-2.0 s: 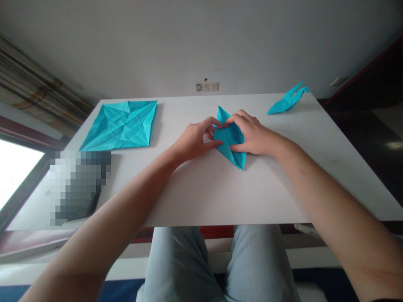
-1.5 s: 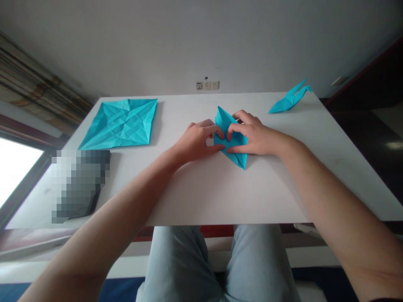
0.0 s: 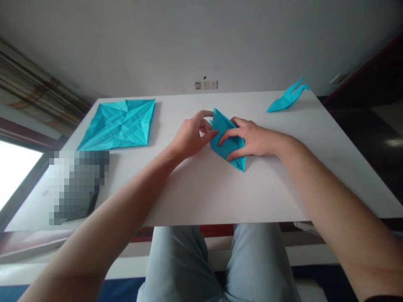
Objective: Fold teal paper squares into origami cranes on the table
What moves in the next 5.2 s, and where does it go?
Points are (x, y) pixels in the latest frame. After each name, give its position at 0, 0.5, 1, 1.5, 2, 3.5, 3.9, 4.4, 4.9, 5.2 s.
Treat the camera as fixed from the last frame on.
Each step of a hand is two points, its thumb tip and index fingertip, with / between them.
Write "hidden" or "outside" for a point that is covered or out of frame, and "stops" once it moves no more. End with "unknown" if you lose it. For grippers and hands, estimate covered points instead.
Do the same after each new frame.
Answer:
partly folded teal origami paper: (227, 140) (226, 141) (224, 143) (223, 145) (222, 143) (223, 146) stops
left hand: (214, 133)/(214, 117) (210, 127)/(207, 115) (213, 140)/(214, 132) (217, 147)/(214, 128) (216, 144)/(217, 129) (220, 161)/(224, 136) (220, 158)/(225, 137) (225, 157)/(224, 136) (221, 184)/(227, 136) (226, 166)/(224, 130)
right hand: (225, 159)/(219, 147) (226, 161)/(213, 136) (226, 154)/(221, 122) (230, 146)/(226, 141) (230, 152)/(220, 134) (228, 132)/(218, 123) (228, 133)/(216, 123) (226, 146)/(218, 127) (227, 156)/(218, 126) (228, 160)/(220, 124)

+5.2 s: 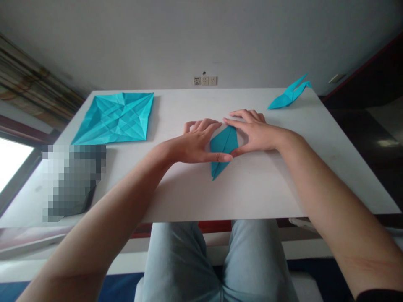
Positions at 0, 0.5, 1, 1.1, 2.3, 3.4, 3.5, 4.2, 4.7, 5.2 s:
partly folded teal origami paper: (224, 146) (222, 142) (224, 118) (225, 116) (227, 113) (220, 110) (219, 111) (214, 137) stops
left hand: (226, 163)/(225, 127) (217, 140)/(212, 134) (217, 117)/(208, 118) (218, 116)/(208, 115) (219, 112)/(221, 114) (218, 109)/(203, 99) (221, 112)/(203, 99) (211, 136)/(211, 127) (213, 154)/(213, 139) (209, 140)/(213, 136)
right hand: (228, 157)/(220, 120) (225, 148)/(226, 100) (228, 120)/(228, 103) (229, 116)/(231, 107) (237, 105)/(232, 109) (231, 111)/(230, 108) (229, 114)/(227, 110) (226, 145)/(221, 139) (221, 145)/(221, 142) (221, 139)/(219, 138)

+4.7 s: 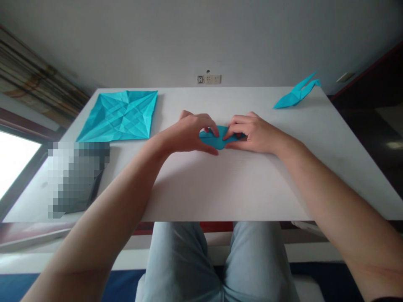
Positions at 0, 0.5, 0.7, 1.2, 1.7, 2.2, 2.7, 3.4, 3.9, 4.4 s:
left hand: (216, 154)/(216, 138) (212, 139)/(216, 135) (212, 141)/(216, 136) (206, 144)/(206, 137) (208, 131)/(210, 129) (220, 142)/(214, 135) (212, 139)/(221, 139) (219, 144)/(219, 144) (218, 147)/(221, 142) (219, 152)/(221, 145)
right hand: (224, 145)/(225, 142) (224, 139)/(222, 137) (222, 139)/(221, 132) (232, 142)/(233, 127) (230, 139)/(226, 126) (232, 143)/(223, 137) (232, 142)/(231, 141) (229, 143)/(233, 140) (231, 141)/(233, 138) (236, 133)/(240, 129)

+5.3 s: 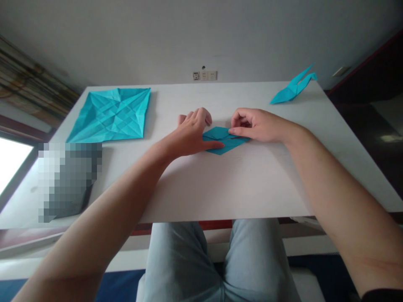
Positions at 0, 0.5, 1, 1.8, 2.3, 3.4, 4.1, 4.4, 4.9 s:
partly folded teal origami paper: (220, 140) (219, 133) (221, 124) (221, 139) (223, 139) (221, 137) (220, 138) (220, 139) (222, 141)
left hand: (219, 146)/(209, 127) (218, 139)/(202, 135) (215, 129)/(210, 130) (216, 155)/(216, 144) (216, 151)/(217, 146) (210, 148)/(216, 140) (217, 141)/(215, 128) (216, 142)/(217, 127) (215, 144)/(218, 141)
right hand: (225, 136)/(234, 130) (225, 127)/(225, 116) (227, 129)/(229, 126) (233, 145)/(232, 141) (227, 153)/(229, 145) (237, 143)/(235, 131) (222, 135)/(224, 131) (224, 136)/(225, 133) (224, 136)/(228, 135)

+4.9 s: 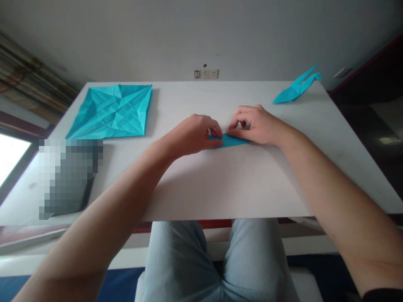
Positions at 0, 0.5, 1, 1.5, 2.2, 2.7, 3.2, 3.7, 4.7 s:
partly folded teal origami paper: (224, 140) (228, 138) (227, 140) (228, 133) (227, 107) (228, 102) (230, 101) (228, 96) (241, 89)
left hand: (217, 143)/(219, 140) (219, 143)/(213, 137) (221, 144)/(221, 136) (222, 140)/(222, 136) (234, 114)/(212, 106) (232, 110)/(219, 110) (240, 111)/(228, 116) (242, 112)/(225, 114) (225, 132)/(241, 91)
right hand: (226, 135)/(230, 135) (238, 126)/(244, 125) (232, 137)/(239, 132) (231, 127)/(236, 119) (224, 116)/(231, 122) (228, 119)/(238, 119) (223, 125)/(234, 117) (220, 130)/(232, 114) (230, 106)/(242, 102)

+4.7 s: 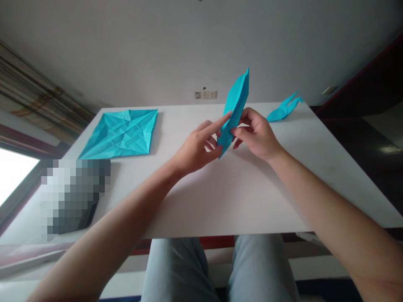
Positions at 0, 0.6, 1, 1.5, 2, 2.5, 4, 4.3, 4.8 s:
partly folded teal origami paper: (233, 114) (247, 107) (247, 106) (246, 107) (231, 118) (229, 114) (244, 105) (238, 113) (233, 125)
left hand: (221, 150)/(233, 116) (213, 133)/(217, 129) (225, 130)/(222, 128) (215, 128)/(215, 125) (218, 132)/(219, 129) (219, 136)/(229, 126) (210, 128)/(202, 111) (215, 130)/(213, 112) (223, 132)/(221, 129)
right hand: (224, 129)/(235, 124) (236, 112)/(241, 112) (236, 111)/(240, 112) (235, 113)/(238, 115) (223, 127)/(226, 131) (225, 125)/(223, 129) (250, 103)/(251, 114) (238, 113)/(241, 119) (227, 130)/(228, 127)

